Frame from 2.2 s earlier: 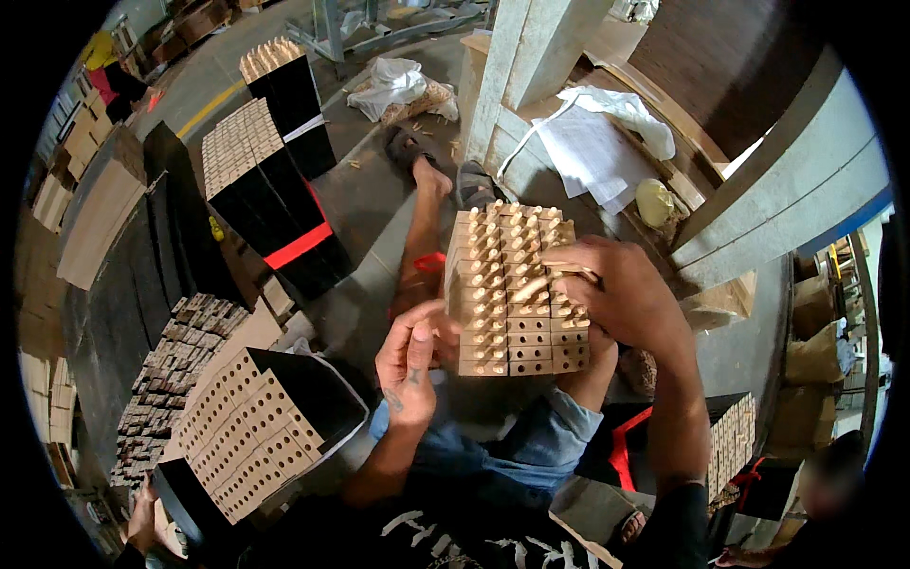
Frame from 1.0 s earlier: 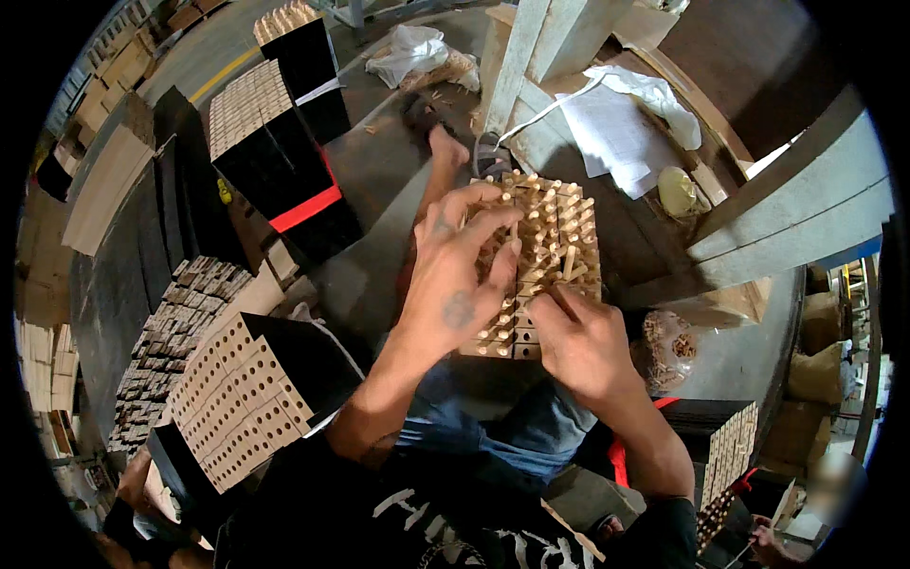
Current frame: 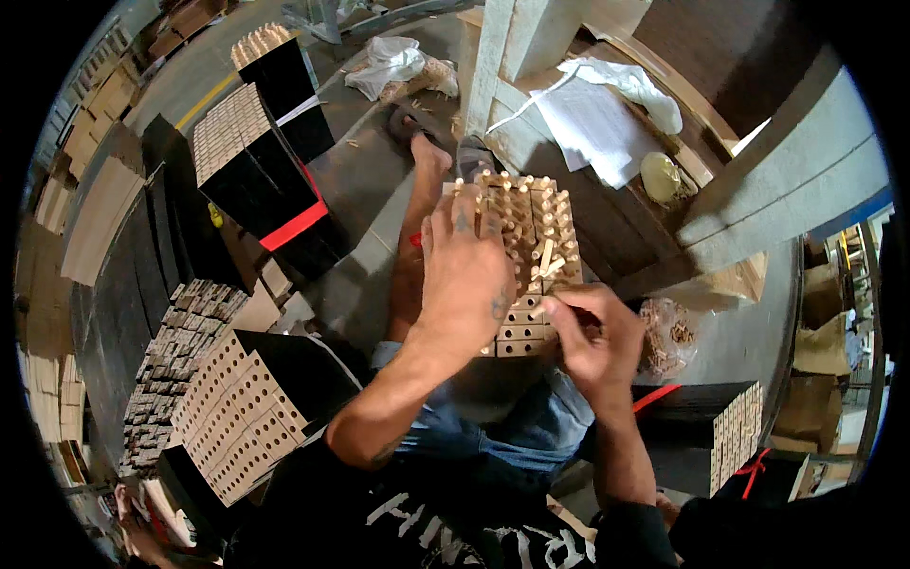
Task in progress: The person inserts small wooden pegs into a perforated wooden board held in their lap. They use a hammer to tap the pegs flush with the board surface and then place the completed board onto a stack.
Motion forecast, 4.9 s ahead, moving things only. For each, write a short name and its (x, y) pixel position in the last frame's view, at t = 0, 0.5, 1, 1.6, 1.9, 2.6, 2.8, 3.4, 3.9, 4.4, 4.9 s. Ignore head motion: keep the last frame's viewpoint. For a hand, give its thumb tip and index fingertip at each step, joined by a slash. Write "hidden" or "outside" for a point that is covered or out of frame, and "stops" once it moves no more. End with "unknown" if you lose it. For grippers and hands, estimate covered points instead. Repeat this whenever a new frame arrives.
small wooden peg: hidden hidden (486, 189) (519, 320) (525, 316) hidden hidden hidden hidden hidden hidden
small wooden peg: hidden hidden hidden hidden hidden hidden hidden hidden (447, 256) (535, 353) (565, 312)
left hand: (493, 256)/(493, 211) (499, 255)/(482, 218) (479, 202)/(470, 187) (510, 345)/(504, 289) (451, 286)/(439, 257) (516, 252)/(517, 205) (521, 261)/(522, 207) (521, 239)/(526, 218) (455, 272)/(438, 250) (515, 361)/(521, 318) (541, 274)/(546, 259)
right hand: (554, 302)/(565, 297) (537, 316)/(540, 315) (527, 241)/(523, 229) (517, 331)/(515, 299) (528, 320)/(541, 312) (533, 332)/(530, 318) (539, 330)/(535, 315) (543, 252)/(549, 231) (539, 321)/(553, 304) (539, 368)/(548, 346) (572, 317)/(584, 301)

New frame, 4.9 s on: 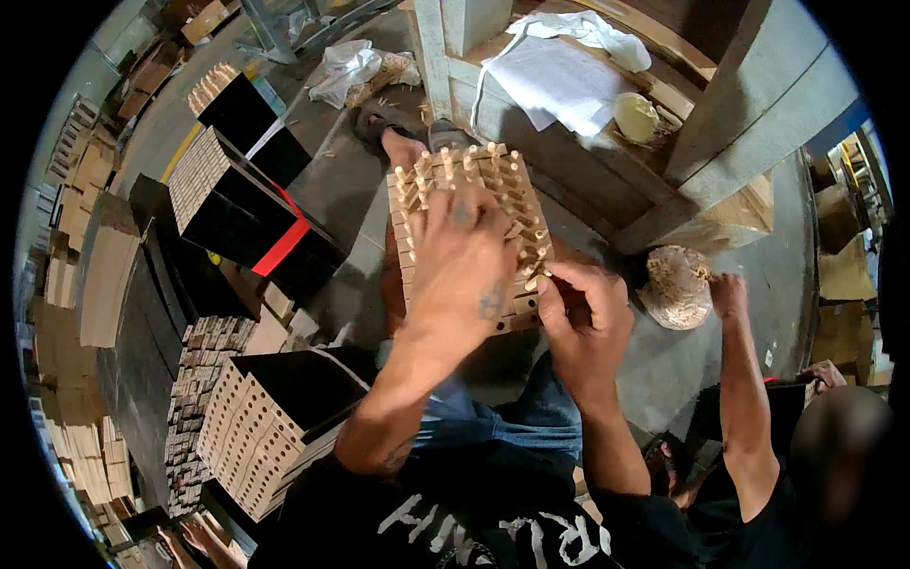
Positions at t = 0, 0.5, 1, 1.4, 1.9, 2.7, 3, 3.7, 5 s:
small wooden peg: hidden (464, 195) (461, 203) (455, 202) (478, 207) (454, 208) (452, 211) (459, 210) (475, 315)
left hand: (503, 244)/(504, 227) (468, 209)/(453, 199) (466, 216)/(451, 204) (463, 216)/(449, 204) (479, 220)/(469, 202) (458, 225)/(446, 213) (451, 223)/(444, 218) (462, 227)/(451, 213) (403, 331)/(392, 312)
right hand: (546, 284)/(555, 264) (545, 295)/(538, 276) (560, 305)/(538, 271) (564, 314)/(535, 282) (482, 345)/(476, 329) (466, 353)/(464, 340) (466, 356)/(464, 345) (582, 277)/(593, 271) (496, 317)/(498, 299)

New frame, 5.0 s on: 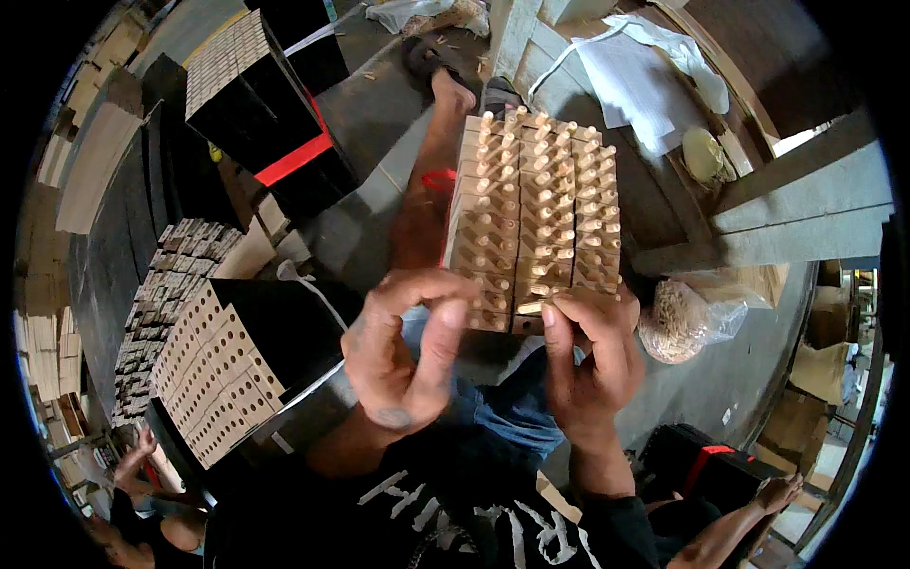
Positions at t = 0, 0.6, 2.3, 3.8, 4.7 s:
left hand: (454, 307)/(449, 281) (480, 199)/(427, 137) (512, 195)/(469, 140) (508, 199)/(459, 140) (513, 195)/(471, 139)
right hand: (549, 315)/(565, 299) (520, 378)/(522, 331) (601, 340)/(623, 321) (629, 309)/(633, 303) (589, 335)/(598, 315)

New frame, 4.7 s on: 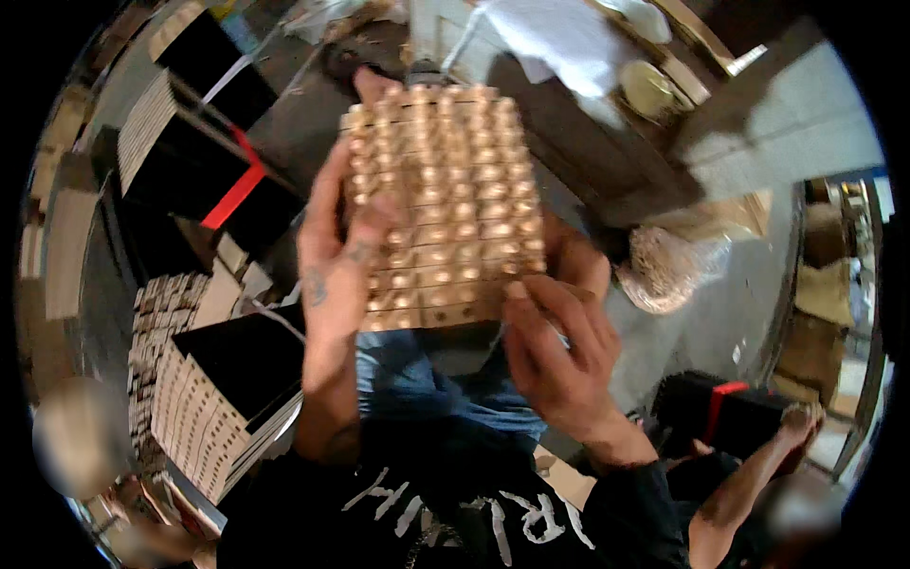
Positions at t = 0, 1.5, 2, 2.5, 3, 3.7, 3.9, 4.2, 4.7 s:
small wooden peg: hidden hidden hidden hidden (537, 304) (500, 293) stops
left hand: (388, 195)/(351, 145) (385, 203)/(343, 139) (484, 385)/(547, 384) (458, 386)/(480, 392) (441, 351)/(466, 379) (418, 366)/(478, 330) (431, 375)/(484, 334) (440, 355)/(487, 345) (439, 351)/(480, 330)
right hand: (523, 316)/(518, 297) (718, 268)/(715, 257) (428, 459)/(424, 443) (486, 452)/(473, 429) (575, 297)/(583, 283) (503, 354)/(515, 334) (465, 393)/(466, 377) (570, 296)/(579, 293) (562, 308)/(581, 306)

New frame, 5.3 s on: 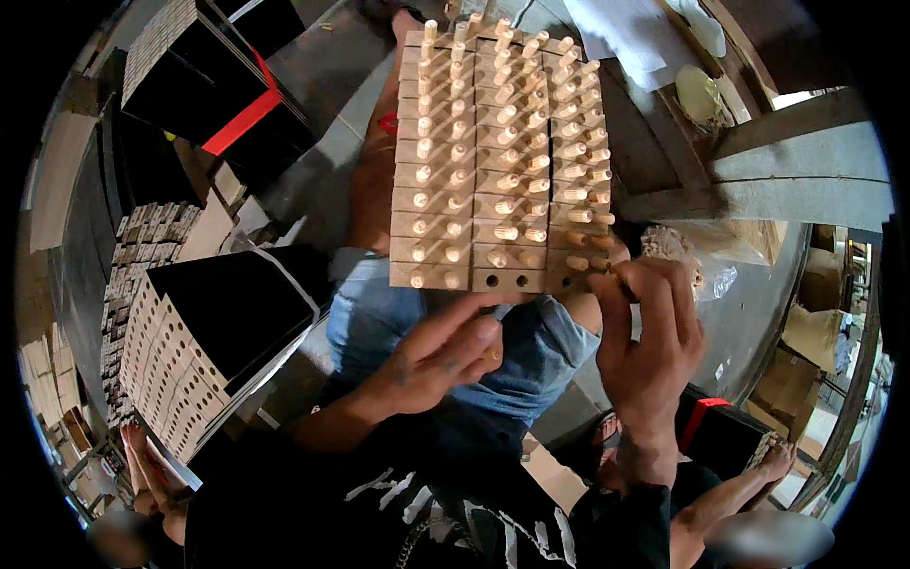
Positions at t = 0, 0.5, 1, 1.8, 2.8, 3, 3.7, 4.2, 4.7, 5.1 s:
small wooden peg: hidden hidden hidden (603, 283) (622, 285) (611, 293) hidden hidden hidden hidden
small wooden peg: hidden hidden hidden hidden hidden hidden (461, 386) (547, 279) (526, 286) (526, 286)
left hand: (490, 322)/(522, 299) (499, 325)/(502, 346) (510, 347)/(522, 308) (473, 313)/(504, 336) (503, 331)/(524, 331) (493, 328)/(517, 320) (464, 355)/(489, 296) (448, 321)/(469, 338) (446, 319)/(467, 334) (443, 314)/(463, 334)
right hand: (602, 283)/(622, 279) (587, 300)/(609, 288) (508, 396)/(525, 370) (612, 293)/(625, 282) (615, 308)/(634, 282) (607, 315)/(621, 292) (482, 398)/(496, 375) (576, 287)/(600, 275) (574, 309)/(579, 285) (618, 288)/(621, 272)

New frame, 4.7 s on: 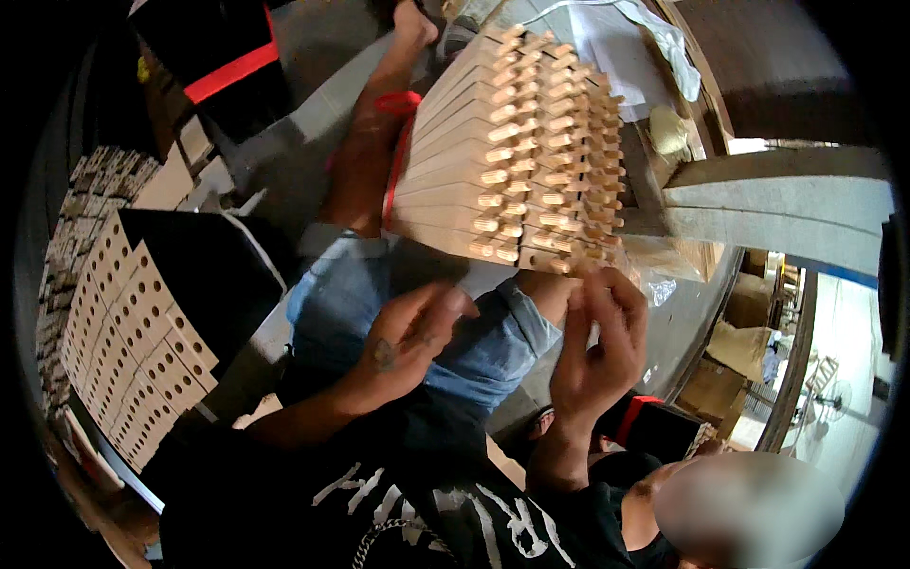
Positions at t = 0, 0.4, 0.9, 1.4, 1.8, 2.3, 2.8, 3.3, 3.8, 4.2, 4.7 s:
small wooden peg: hidden hidden hidden hidden hidden hidden (504, 335) (527, 292) (548, 248) (543, 249) (523, 247)
left hand: (457, 298)/(466, 316) (451, 294)/(459, 316) (458, 276)/(465, 290) (428, 285)/(440, 297) (456, 281)/(450, 256) (525, 249)/(535, 217) (525, 343)/(514, 261) (494, 348)/(484, 253) (365, 263)/(449, 250) (329, 236)/(440, 242) (391, 268)/(472, 252)
right hand: (580, 294)/(590, 273) (608, 281)/(609, 268) (595, 268)/(573, 247) (590, 286)/(583, 269) (585, 265)/(597, 266) (591, 267)/(610, 274) (510, 349)/(518, 331) (473, 347)/(473, 327) (554, 263)/(575, 249) (544, 270)/(561, 246) (497, 344)/(521, 308)

